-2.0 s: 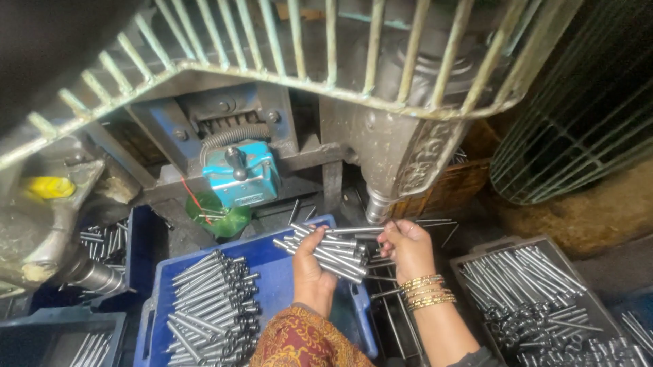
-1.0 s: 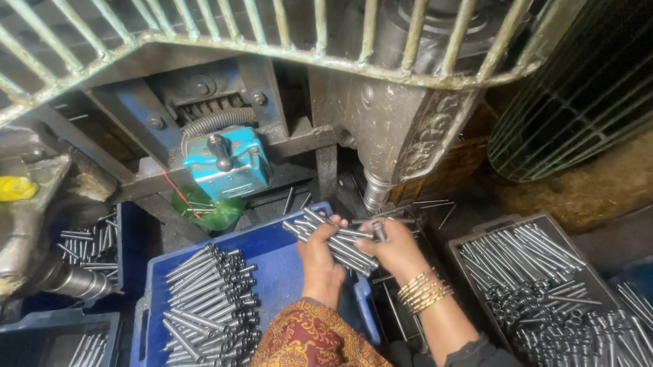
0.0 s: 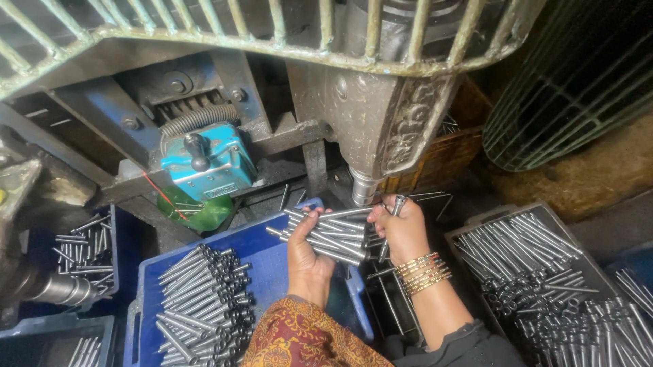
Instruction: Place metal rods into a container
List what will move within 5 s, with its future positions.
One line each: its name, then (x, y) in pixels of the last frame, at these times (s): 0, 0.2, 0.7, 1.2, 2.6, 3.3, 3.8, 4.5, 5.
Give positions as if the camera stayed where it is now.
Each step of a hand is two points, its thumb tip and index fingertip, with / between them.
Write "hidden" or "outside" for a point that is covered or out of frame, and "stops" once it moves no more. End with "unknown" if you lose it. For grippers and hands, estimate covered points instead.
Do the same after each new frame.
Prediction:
bundle of shiny metal rods: (396, 209) (397, 209) (391, 212) (397, 227) (395, 227) (376, 215) (371, 227) (390, 231) (388, 232)
left hand: (320, 213)/(310, 208) (322, 213)/(311, 207) (319, 214)/(308, 204) (310, 211)/(300, 209) (311, 211)/(299, 211) (326, 207)/(319, 208) (340, 207)/(320, 208) (324, 212)/(321, 206) (323, 210)/(316, 213)
right hand: (378, 210)/(376, 204) (382, 210)/(379, 204) (370, 216)/(371, 211) (377, 209)/(377, 208) (375, 208)/(378, 209) (352, 233)/(353, 228) (358, 242)/(360, 239) (374, 202)/(377, 208) (374, 199)/(380, 205)

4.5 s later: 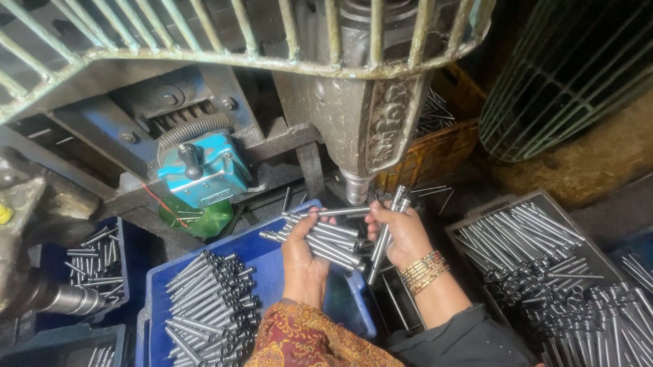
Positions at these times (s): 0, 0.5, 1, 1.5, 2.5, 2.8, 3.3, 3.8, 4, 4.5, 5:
bundle of shiny metal rods: (387, 231) (385, 232) (388, 235) (389, 234) (418, 211) (395, 229) (388, 228) (387, 228) (387, 227) (393, 237) (389, 225)
left hand: (319, 216)/(317, 210) (318, 214)/(311, 217) (325, 216)/(317, 217) (315, 217)/(308, 211) (320, 224)/(308, 215) (328, 218)/(314, 212) (312, 207)/(307, 219) (316, 213)/(304, 220) (316, 213)/(304, 219) (319, 219)/(309, 210) (320, 217)/(312, 212)
right hand: (369, 203)/(372, 209) (369, 200)/(375, 206) (374, 208)/(378, 211) (364, 216)/(367, 211) (413, 184)/(419, 188) (367, 215)/(371, 210) (367, 204)/(374, 207) (366, 206)/(375, 208) (368, 204)/(376, 205) (365, 213)/(374, 218) (367, 212)/(376, 208)

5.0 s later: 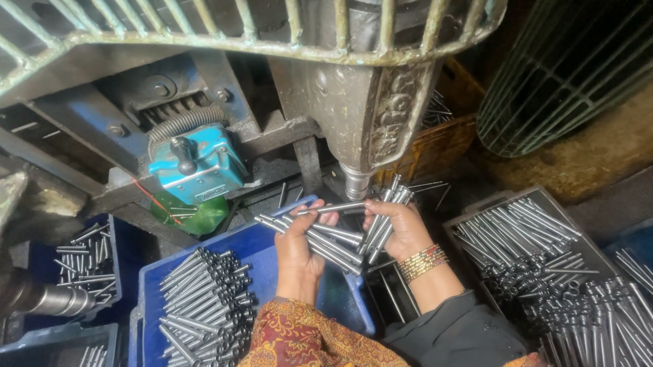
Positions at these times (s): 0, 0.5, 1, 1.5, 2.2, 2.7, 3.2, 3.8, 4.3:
bundle of shiny metal rods: (385, 220) (405, 216) (386, 226) (385, 225) (384, 242) (381, 233) (387, 228) (387, 227) (374, 239)
left hand: (316, 213)/(307, 208) (314, 217)/(304, 208) (317, 210)/(306, 207) (316, 211)/(306, 208) (314, 223)/(295, 211) (319, 216)/(303, 211) (316, 215)/(308, 210) (314, 212)/(310, 210) (317, 216)/(301, 194)
right hand: (362, 207)/(372, 203) (387, 194)/(395, 192) (369, 200)/(372, 202) (366, 206)/(371, 205) (356, 224)/(362, 223) (359, 214)/(361, 213) (373, 209)/(379, 207) (377, 208)/(383, 207) (354, 225)/(354, 217)

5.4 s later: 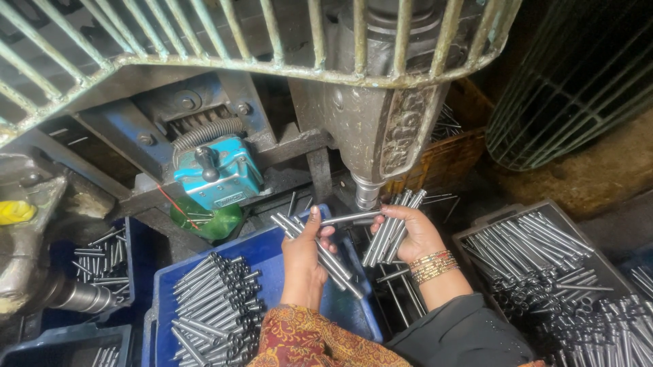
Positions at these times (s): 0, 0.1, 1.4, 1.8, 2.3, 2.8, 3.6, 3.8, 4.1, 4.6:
bundle of shiny metal rods: (321, 252) (321, 252) (327, 253) (317, 249) (316, 246) (319, 251) (308, 233) (306, 237) (308, 242) (310, 242)
left hand: (318, 208)/(315, 222) (317, 207)/(314, 224) (321, 213)/(324, 221) (327, 216)/(323, 219) (325, 216)/(323, 217) (335, 224)/(333, 221) (319, 217)/(300, 212) (317, 215)/(303, 205) (315, 215)/(311, 218) (317, 214)/(312, 219)

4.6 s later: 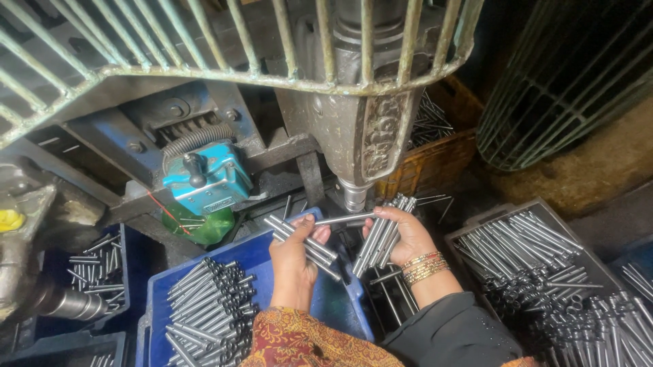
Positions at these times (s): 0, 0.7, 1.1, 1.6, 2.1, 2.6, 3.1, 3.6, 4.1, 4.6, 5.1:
bundle of shiny metal rods: (305, 244) (314, 240) (306, 244) (309, 248) (309, 246) (322, 248) (313, 256) (317, 260) (316, 261) (313, 237) (330, 223)
bundle of shiny metal rods: (384, 234) (375, 246) (374, 242) stops
left hand: (312, 216)/(308, 220) (312, 220)/(310, 206) (312, 220)/(308, 213) (315, 216)/(312, 217) (314, 216)/(312, 216) (346, 231)/(346, 230) (318, 221)/(313, 214) (315, 212)/(318, 224) (313, 214)/(317, 227) (304, 229)/(292, 208) (317, 221)/(305, 222)
right hand: (370, 212)/(380, 211) (364, 225)/(369, 223) (369, 216)/(375, 214) (369, 213)/(376, 212) (368, 213)/(378, 212) (368, 217)/(372, 214) (368, 220)/(373, 218) (363, 210)/(366, 214) (365, 209)/(364, 208) (366, 220)/(368, 220) (364, 217)/(367, 217)

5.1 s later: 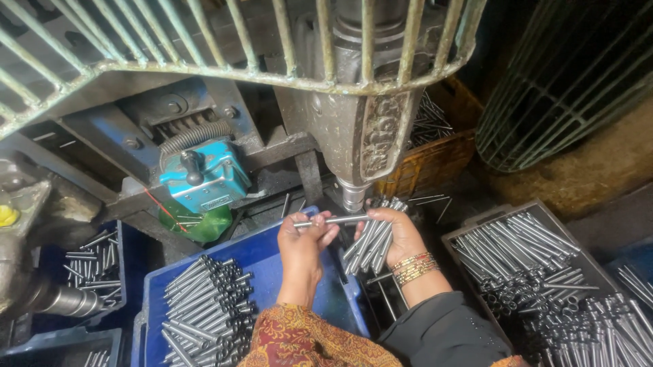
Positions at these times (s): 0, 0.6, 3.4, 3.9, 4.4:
right hand: (365, 215)/(368, 215) (369, 211)/(374, 212) (496, 241)/(501, 223) (576, 246)/(569, 240) (572, 237)/(576, 232)

